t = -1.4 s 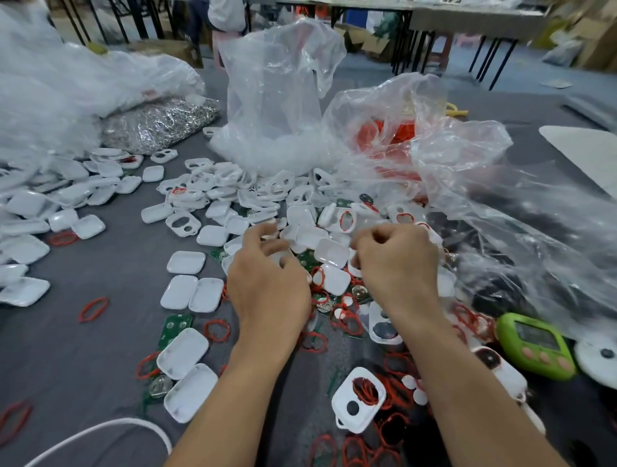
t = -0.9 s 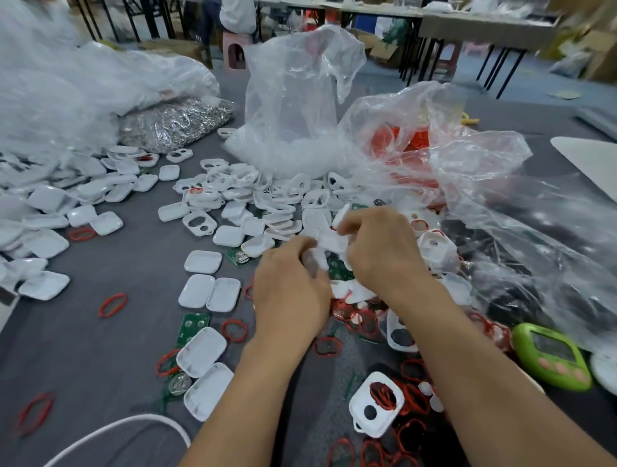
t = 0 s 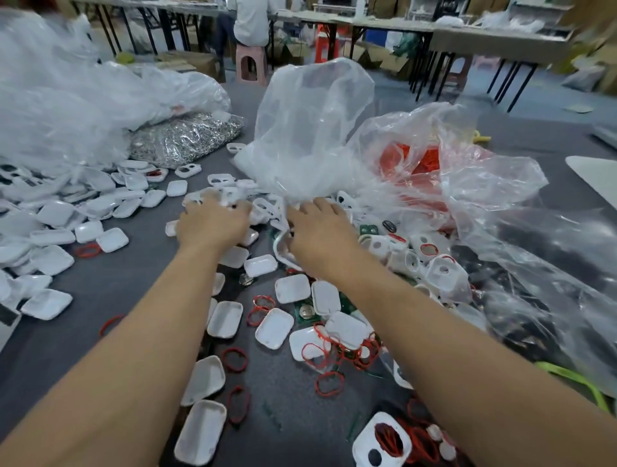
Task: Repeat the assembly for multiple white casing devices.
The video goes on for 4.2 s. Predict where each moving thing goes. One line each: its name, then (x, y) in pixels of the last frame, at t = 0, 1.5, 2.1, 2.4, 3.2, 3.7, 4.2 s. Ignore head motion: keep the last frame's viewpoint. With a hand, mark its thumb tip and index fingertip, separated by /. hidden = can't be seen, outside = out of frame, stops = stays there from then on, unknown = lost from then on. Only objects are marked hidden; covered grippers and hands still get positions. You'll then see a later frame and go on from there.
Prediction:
white casing front shell: hidden (461, 278) (441, 292) (412, 307) (357, 290) (387, 318) hidden
red oval ring: hidden hidden hidden hidden (397, 342) (412, 309) (410, 306)
left hand: (243, 202)/(210, 193) (389, 281)/(390, 233) (414, 284)/(429, 242) (400, 292)/(401, 279) (358, 291)/(358, 289) (387, 291)/(403, 302) (402, 287)/(416, 360)
right hand: (292, 235)/(291, 207) (457, 285)/(461, 303) (432, 308)/(433, 298) (416, 312)/(414, 300) (402, 348)/(397, 344) (412, 311)/(402, 313) (410, 305)/(408, 318)

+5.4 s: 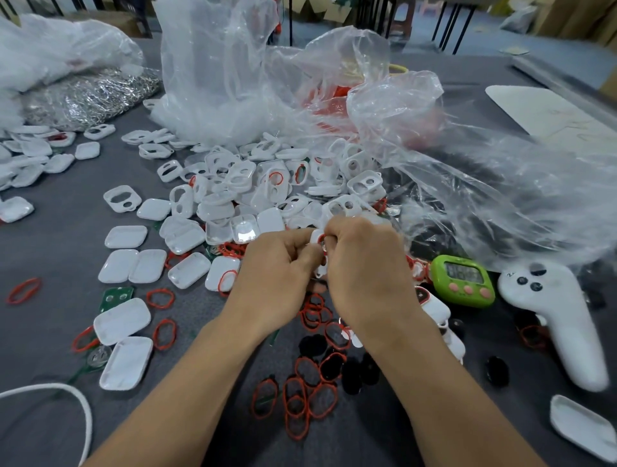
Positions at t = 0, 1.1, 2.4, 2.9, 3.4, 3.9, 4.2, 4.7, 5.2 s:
white casing front shell: (319, 248) (311, 252) (319, 239) (319, 240) (308, 254) (316, 290) (317, 248) (300, 226) (289, 236)
red oval ring: (322, 240) (314, 239) (321, 228) (320, 231) (310, 243) (321, 281) (316, 236) hidden hidden
left hand: (316, 244)/(322, 267) (317, 256)/(326, 255) (318, 238)/(327, 230) (317, 243)/(329, 234) (309, 259)/(322, 247) (318, 298)/(334, 285) (319, 257)/(329, 242) (310, 218)/(320, 221) (301, 235)/(315, 225)
right hand: (330, 235)/(325, 244) (320, 251)/(320, 230) (331, 233)/(319, 218) (329, 235)/(319, 221) (319, 251)/(307, 235) (324, 308)/(313, 258) (314, 239)/(312, 230) (305, 219)/(296, 221) (290, 224)/(289, 225)

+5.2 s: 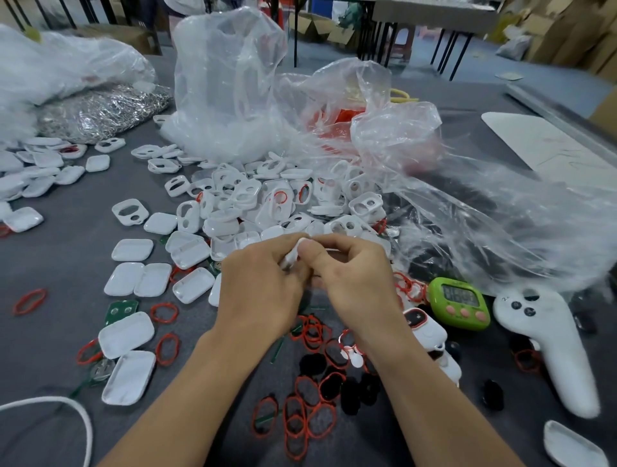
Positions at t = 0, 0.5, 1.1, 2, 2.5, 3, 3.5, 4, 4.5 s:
white casing front shell: (293, 254) (297, 242) (292, 241) (303, 264) (313, 261) (311, 259) (320, 272) (325, 280) (324, 276)
red oval ring: hidden hidden (293, 233) (303, 254) hidden hidden hidden hidden hidden
black oval lens insert: hidden hidden hidden (332, 270) (329, 255) (339, 256) (345, 259) (326, 268) (325, 265)
left hand: (304, 254)/(318, 244) (299, 244)/(310, 254) (292, 244)/(283, 229) (306, 263)/(306, 248) (313, 254)/(314, 245) (316, 252)/(317, 237) (318, 265)/(326, 251) (328, 277)/(337, 259) (326, 273)/(332, 255)
right hand: (295, 244)/(294, 244) (290, 245)/(285, 248) (316, 275)/(323, 276) (326, 279)/(332, 266) (330, 270)/(332, 253) (345, 251)/(342, 250) (337, 259)/(325, 237) (327, 265)/(326, 256) (338, 257)/(335, 256)

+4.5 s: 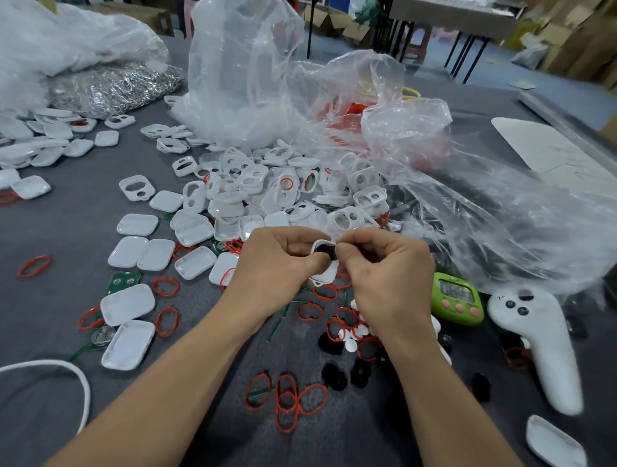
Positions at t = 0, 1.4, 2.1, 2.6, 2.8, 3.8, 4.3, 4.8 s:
white casing front shell: (324, 262) (320, 262) (273, 229) (273, 227) (287, 239) (303, 244) stops
black oval lens insert: (326, 251) (321, 251) (274, 221) hidden hidden (301, 238) stops
small white round button: hidden hidden hidden hidden hidden (316, 254) (304, 255) (308, 256)
left hand: (326, 259)/(333, 242) (316, 252)/(329, 243) (278, 221)/(300, 227) (280, 220)/(290, 213) (292, 235)/(305, 221) (290, 207)/(319, 219) (287, 212)/(308, 227) (284, 204)/(310, 221)
right hand: (339, 244)/(335, 243) (325, 249)/(325, 255) (364, 239)/(347, 237) (379, 283)/(366, 282) (356, 288)/(358, 284) (318, 253)/(314, 250) (308, 259)/(301, 251) (334, 241)/(331, 235)

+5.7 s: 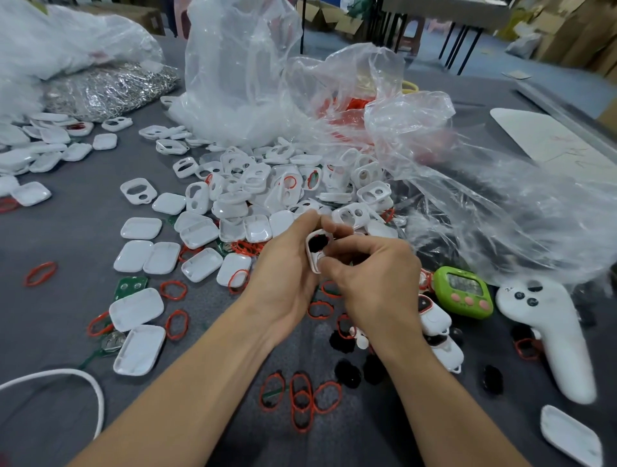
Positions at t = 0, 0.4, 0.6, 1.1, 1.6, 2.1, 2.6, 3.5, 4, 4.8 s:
white casing front shell: (317, 250) (320, 251) (320, 249) (319, 249) (320, 254) (329, 267) (313, 259) (285, 246) (292, 245) (304, 249)
black oval lens insert: (318, 243) (320, 244) (318, 242) (317, 242) (319, 245) (330, 257) (312, 250) (282, 238) (288, 238) (297, 241)
small white round button: (320, 257) (323, 259) (322, 258) (323, 259) (320, 262) (317, 265) (314, 268) (287, 256) (294, 255) (305, 258)
translucent plastic insert: hidden hidden hidden hidden hidden hidden hidden (345, 241) (326, 238) (313, 238)
left hand: (319, 214)/(337, 229) (313, 210)/(334, 230) (312, 209)/(332, 230) (314, 207)/(331, 228) (313, 205)/(338, 228) (345, 233)/(356, 246) (313, 215)/(330, 232) (293, 237)/(302, 217) (297, 235)/(311, 218) (283, 202)/(316, 216)
right hand: (321, 261)/(320, 252) (324, 263)/(327, 256) (318, 255)/(322, 245) (335, 246)/(337, 243) (322, 256)/(334, 227) (329, 272)/(336, 246) (366, 224)/(364, 219) (344, 245)/(341, 234) (312, 250)/(327, 231) (323, 236)/(324, 238)

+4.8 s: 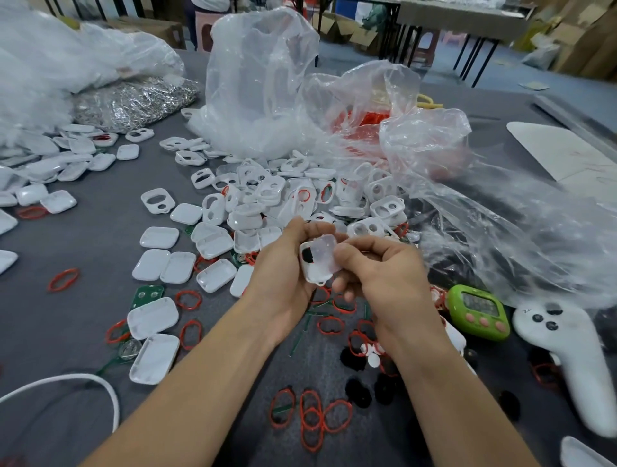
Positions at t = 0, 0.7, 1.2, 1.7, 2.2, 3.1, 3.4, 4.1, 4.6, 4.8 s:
white casing front shell: (316, 263) (320, 264) (322, 266) (321, 254) (325, 254) (329, 261) (328, 261) (335, 235) (271, 201) (289, 209)
black oval lens insert: (309, 255) (318, 255) (321, 250) (323, 245) (330, 244) hidden hidden (333, 227) (268, 195) (286, 202)
translucent plastic insert: (325, 252) (320, 261) (322, 264) (321, 252) (326, 251) (329, 258) (328, 258) (335, 233) (270, 200) (288, 207)
left hand: (297, 216)/(329, 231) (305, 223)/(338, 236) (327, 266)/(348, 237) (325, 249)/(342, 225) (327, 248)/(344, 235) (330, 246)/(339, 234) (330, 247)/(339, 237) (324, 226)/(349, 211) (261, 196)/(283, 182) (279, 204)/(303, 192)
right hand: (336, 251)/(337, 253) (325, 251)/(334, 261) (335, 246)/(340, 264) (332, 251)/(324, 258) (333, 256)/(331, 266) (337, 267)/(327, 266) (339, 267)/(330, 272) (348, 230)/(342, 247) (355, 277)/(345, 262) (353, 281)/(347, 264)

